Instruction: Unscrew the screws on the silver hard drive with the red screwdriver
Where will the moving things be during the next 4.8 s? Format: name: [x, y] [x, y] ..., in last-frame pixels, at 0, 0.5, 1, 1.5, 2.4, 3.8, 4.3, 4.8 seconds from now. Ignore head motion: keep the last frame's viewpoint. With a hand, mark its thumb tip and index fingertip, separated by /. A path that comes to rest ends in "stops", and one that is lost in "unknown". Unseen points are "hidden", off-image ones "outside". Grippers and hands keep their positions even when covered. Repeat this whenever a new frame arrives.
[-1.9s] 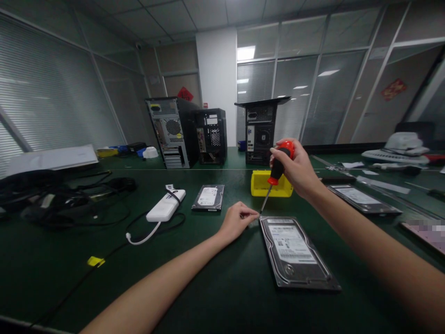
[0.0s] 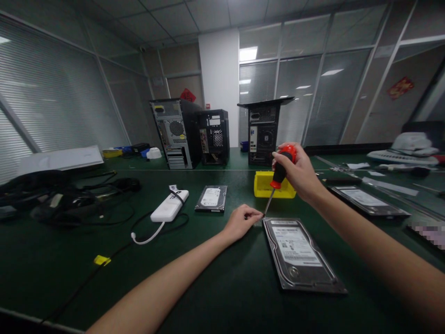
right hand: [274, 155]/[280, 149] [268, 156]/[274, 145] [266, 154]/[269, 143] [270, 149]/[272, 149] [275, 146]/[269, 153] [273, 152]/[269, 151] [270, 153]/[271, 149] [272, 153]/[278, 148]

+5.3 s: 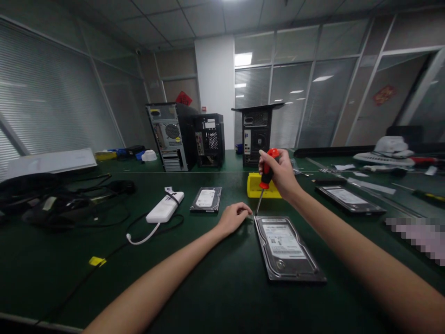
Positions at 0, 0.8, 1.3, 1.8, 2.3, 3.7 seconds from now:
red and black screwdriver: [266, 181] [263, 179] [259, 181] [256, 181] [257, 182] [262, 181]
left hand: [245, 211]/[250, 215] [253, 219]/[256, 219] stops
right hand: [261, 154]/[272, 152] [264, 152]/[263, 152] [264, 147]/[253, 153] [250, 156]/[251, 152] [245, 156]/[259, 154] [253, 158]/[266, 153]

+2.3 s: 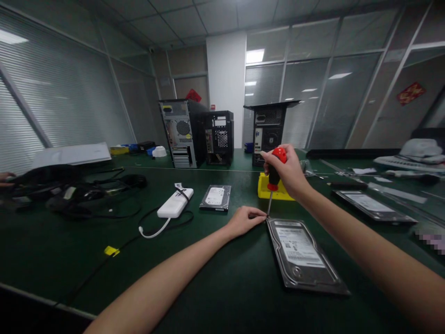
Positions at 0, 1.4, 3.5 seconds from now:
red and black screwdriver: [273, 183] [279, 181] [371, 249]
left hand: [266, 219]/[269, 218] [267, 219]/[268, 218] [273, 229]/[272, 218]
right hand: [262, 154]/[276, 152] [270, 157]/[284, 152] [363, 221]/[364, 217]

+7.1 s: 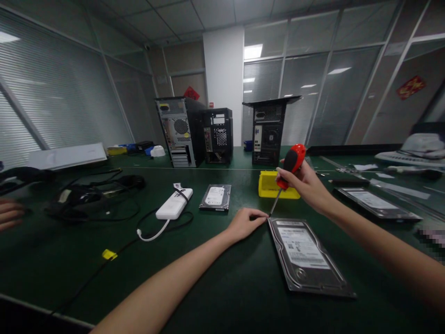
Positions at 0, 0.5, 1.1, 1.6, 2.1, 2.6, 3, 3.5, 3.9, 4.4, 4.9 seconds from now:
right hand: [279, 170]/[282, 165] [282, 167]/[284, 164] [283, 165]/[284, 159] [283, 165]/[284, 158] [282, 164]/[284, 158] [281, 167]/[283, 159] [283, 166]/[287, 159] [279, 169]/[284, 163] [274, 172]/[281, 167] [266, 170]/[278, 149] [271, 160]/[278, 151]

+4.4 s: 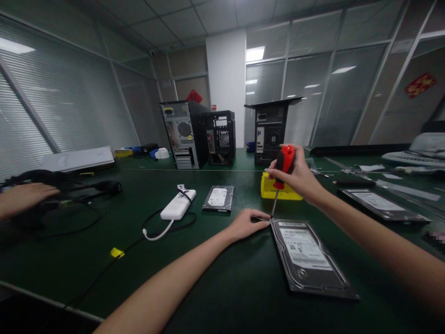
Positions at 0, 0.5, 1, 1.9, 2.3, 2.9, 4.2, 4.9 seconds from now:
right hand: [267, 171]/[279, 150] [272, 162]/[279, 152] [278, 149]/[281, 146] [275, 151]/[286, 150] [282, 147]/[280, 150] [278, 149]/[278, 151] [273, 158]/[285, 151] [278, 155]/[286, 144]

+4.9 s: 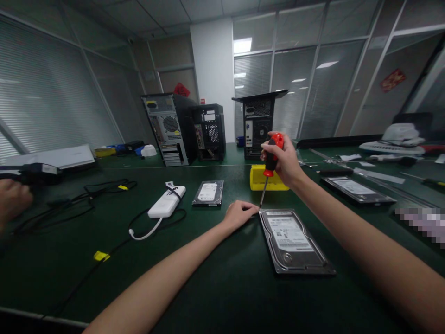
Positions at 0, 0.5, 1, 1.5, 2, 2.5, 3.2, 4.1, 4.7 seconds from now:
right hand: [263, 147]/[271, 135] [258, 150]/[265, 141] [256, 151]/[259, 143] [260, 143]/[259, 140] [253, 148]/[259, 140] [249, 151]/[257, 149] [255, 146]/[259, 151] [257, 144]/[256, 149] [254, 147]/[258, 149]

